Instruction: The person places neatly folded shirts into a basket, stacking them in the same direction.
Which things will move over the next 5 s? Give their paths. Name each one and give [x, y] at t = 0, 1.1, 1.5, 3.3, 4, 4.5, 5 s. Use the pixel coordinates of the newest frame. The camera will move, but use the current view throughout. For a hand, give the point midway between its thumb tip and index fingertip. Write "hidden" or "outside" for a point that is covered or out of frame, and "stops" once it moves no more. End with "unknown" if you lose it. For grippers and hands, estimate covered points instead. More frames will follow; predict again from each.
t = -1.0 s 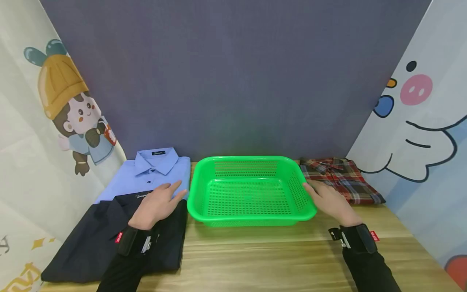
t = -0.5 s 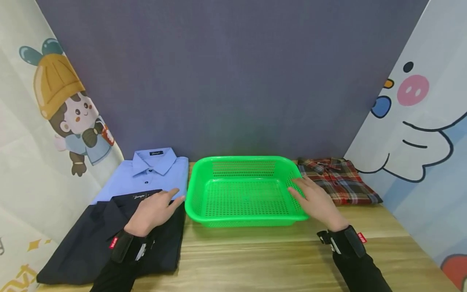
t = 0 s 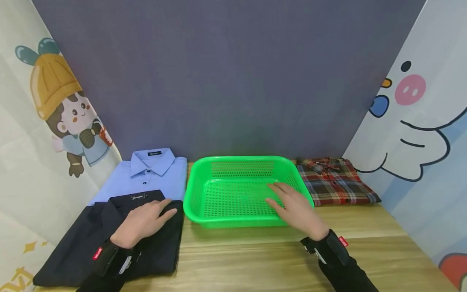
folded black shirt: [112, 237] [112, 237] [112, 237] [126, 236] [123, 217] [151, 192] [183, 182]
left hand: [174, 207] [124, 220] [108, 223] unknown
right hand: [270, 195] [215, 221] [202, 239] [164, 235] [152, 217] [183, 188] [218, 176]

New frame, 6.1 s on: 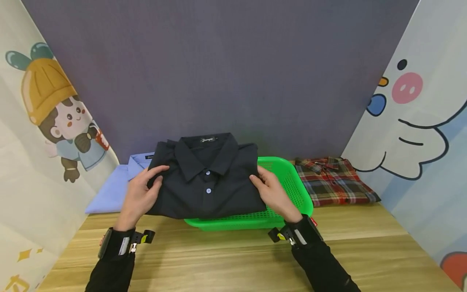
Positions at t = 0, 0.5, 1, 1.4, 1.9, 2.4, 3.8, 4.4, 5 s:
folded black shirt: [207, 179] [225, 174] [241, 173] [248, 179] [249, 187] [248, 190] stops
left hand: [165, 173] [182, 173] [203, 175] [211, 183] [215, 191] [216, 195] [215, 200] [213, 198] [210, 201]
right hand: [250, 170] [275, 160] [282, 174] [285, 182] [282, 188] [280, 191] [280, 195] stops

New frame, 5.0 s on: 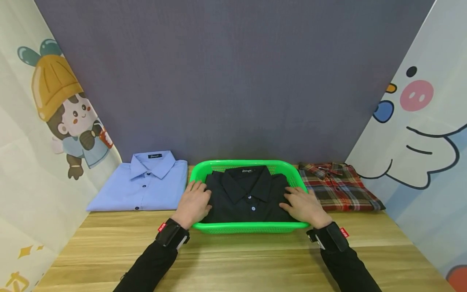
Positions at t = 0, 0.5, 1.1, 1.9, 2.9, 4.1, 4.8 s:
left hand: [211, 203] [211, 207] [214, 197] [194, 190] [170, 192] [150, 203] [142, 205]
right hand: [284, 201] [286, 210] [284, 203] [273, 196] [230, 205] [170, 238] [163, 226]

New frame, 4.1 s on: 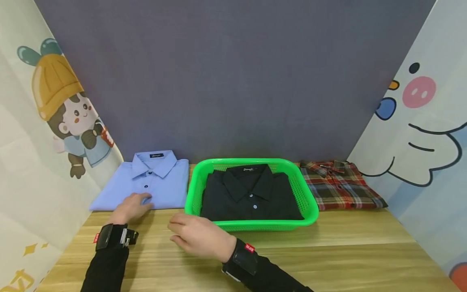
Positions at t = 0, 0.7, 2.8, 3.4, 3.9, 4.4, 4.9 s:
folded light blue shirt: [144, 182] [142, 188] [145, 201] [144, 205] stops
left hand: [152, 202] [143, 204] [109, 209] [109, 205] [110, 202] [122, 191] [121, 194]
right hand: [171, 237] [165, 225] [175, 206] [173, 208] [175, 206] [171, 203] [170, 207]

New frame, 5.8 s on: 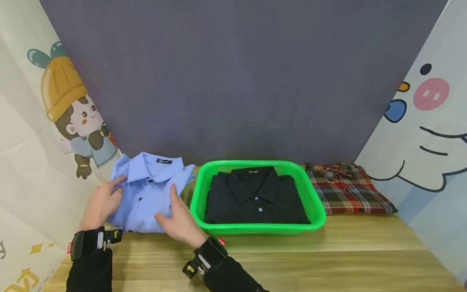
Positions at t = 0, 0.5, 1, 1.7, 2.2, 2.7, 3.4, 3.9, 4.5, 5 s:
folded light blue shirt: [147, 193] [162, 185] [180, 179] [211, 176] [227, 175] [238, 180] [249, 183] [252, 187] [254, 192] [254, 193]
left hand: [121, 182] [132, 174] [150, 170] [181, 170] [198, 167] [208, 173] [217, 186] [220, 189] [224, 193] [224, 195]
right hand: [165, 198] [186, 182] [208, 179] [246, 175] [262, 174] [275, 176] [287, 179] [290, 184] [293, 193] [294, 195]

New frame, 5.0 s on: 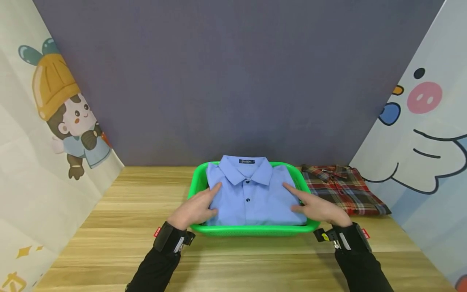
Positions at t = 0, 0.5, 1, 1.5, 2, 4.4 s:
left hand: [220, 196] [220, 198] [219, 201] [218, 201] [216, 202] [335, 246]
right hand: [290, 196] [289, 199] [289, 200] [290, 202] [291, 204] [371, 203]

